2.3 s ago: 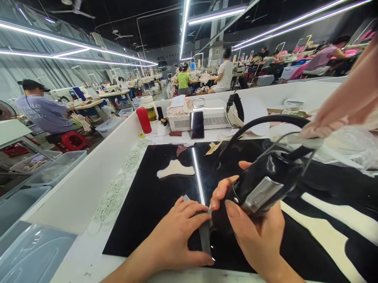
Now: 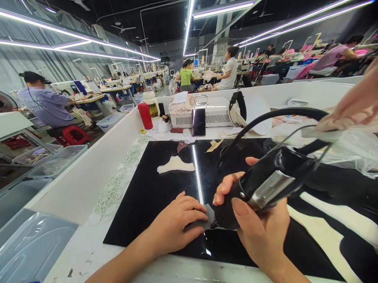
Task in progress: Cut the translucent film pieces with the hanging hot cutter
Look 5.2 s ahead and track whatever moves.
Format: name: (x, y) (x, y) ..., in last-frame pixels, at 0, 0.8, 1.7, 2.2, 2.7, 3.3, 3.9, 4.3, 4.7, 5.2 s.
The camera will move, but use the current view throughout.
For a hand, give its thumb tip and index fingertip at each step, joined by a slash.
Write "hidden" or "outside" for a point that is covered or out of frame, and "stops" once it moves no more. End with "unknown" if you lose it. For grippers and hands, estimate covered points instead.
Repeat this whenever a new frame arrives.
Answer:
black hot cutter: (263, 185) (272, 181) (257, 188) (257, 189) (275, 187) (291, 184) (308, 183) (310, 184) (324, 185) (313, 177)
translucent gray film piece: (202, 218) (205, 216) (202, 221) (202, 224) (205, 222) (209, 220) (210, 221) (210, 221) (210, 221) (207, 221)
left hand: (202, 232)/(211, 223) (201, 241)/(210, 225) (202, 241)/(213, 228) (206, 250)/(214, 227) (208, 253)/(208, 234) (212, 253)/(217, 231) (211, 253)/(217, 232) (209, 252)/(216, 233) (207, 250)/(216, 232) (198, 215)/(205, 206)
right hand: (230, 192)/(248, 165) (237, 188)/(254, 168) (226, 196)/(242, 171) (224, 198)/(240, 169) (237, 194)/(258, 163) (253, 192)/(276, 163) (265, 188)/(292, 161) (266, 189)/(294, 161) (279, 187)/(307, 158) (275, 183)/(292, 169)

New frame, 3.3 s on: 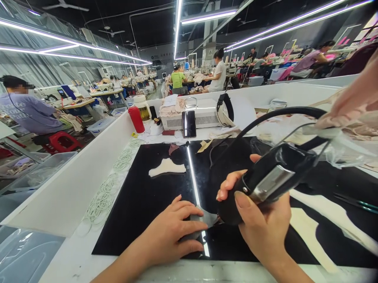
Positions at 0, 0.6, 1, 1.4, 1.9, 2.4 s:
black hot cutter: (266, 179) (280, 177) (282, 178) (293, 178) (283, 171) (294, 147)
left hand: (204, 253)/(209, 230) (203, 253)/(208, 232) (202, 252)/(208, 232) (200, 250)/(208, 232) (190, 216)/(197, 206) (195, 213)/(196, 213)
right hand: (234, 189)/(254, 160) (246, 184)/(267, 158) (247, 186)/(269, 158) (257, 183)/(280, 155) (253, 179)/(268, 165) (240, 197)/(237, 183)

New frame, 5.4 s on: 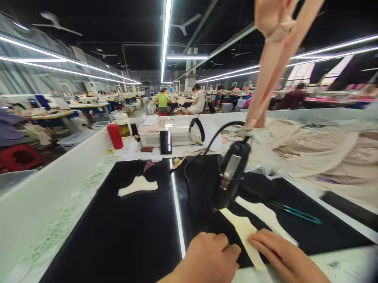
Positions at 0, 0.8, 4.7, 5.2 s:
translucent gray film piece: hidden hidden (161, 254) (168, 240)
left hand: (240, 264)/(233, 257) (239, 261)/(241, 248) (165, 231)/(165, 240) (164, 237)/(169, 233)

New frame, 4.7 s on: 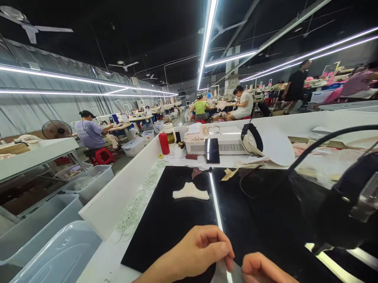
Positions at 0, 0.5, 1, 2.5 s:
translucent gray film piece: (227, 272) (226, 259) (225, 250) (223, 248)
left hand: (231, 247)/(230, 258) (221, 254)/(228, 252) (215, 249)/(226, 250) (206, 246)/(215, 241)

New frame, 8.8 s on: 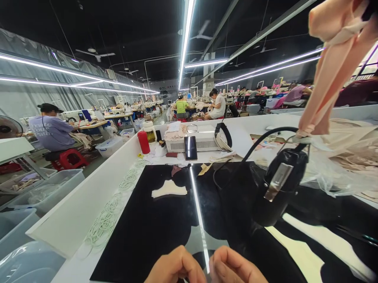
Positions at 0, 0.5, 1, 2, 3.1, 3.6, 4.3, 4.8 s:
translucent gray film piece: hidden (209, 274) (203, 246) (201, 240) (201, 244) (199, 244) (203, 245) (205, 242)

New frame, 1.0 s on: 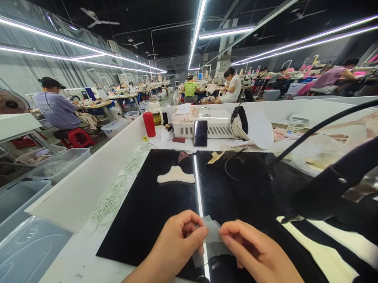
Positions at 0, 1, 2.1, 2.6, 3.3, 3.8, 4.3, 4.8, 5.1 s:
black hot cutter: (343, 191) (343, 191) (343, 191) (343, 191) (343, 191) (343, 191) (320, 183) (267, 179) (267, 180)
translucent gray film piece: (211, 237) (208, 230) (207, 233) (206, 233) (210, 234) (212, 233) (222, 245) stops
left hand: (209, 230)/(204, 233) (203, 228)/(202, 226) (202, 227)/(198, 239) (200, 226)/(197, 236) (210, 238)/(213, 231) (217, 243)/(213, 238) (227, 259)/(218, 250) stops
right hand: (221, 234)/(219, 242) (219, 231)/(210, 225) (219, 234)/(210, 230) stops

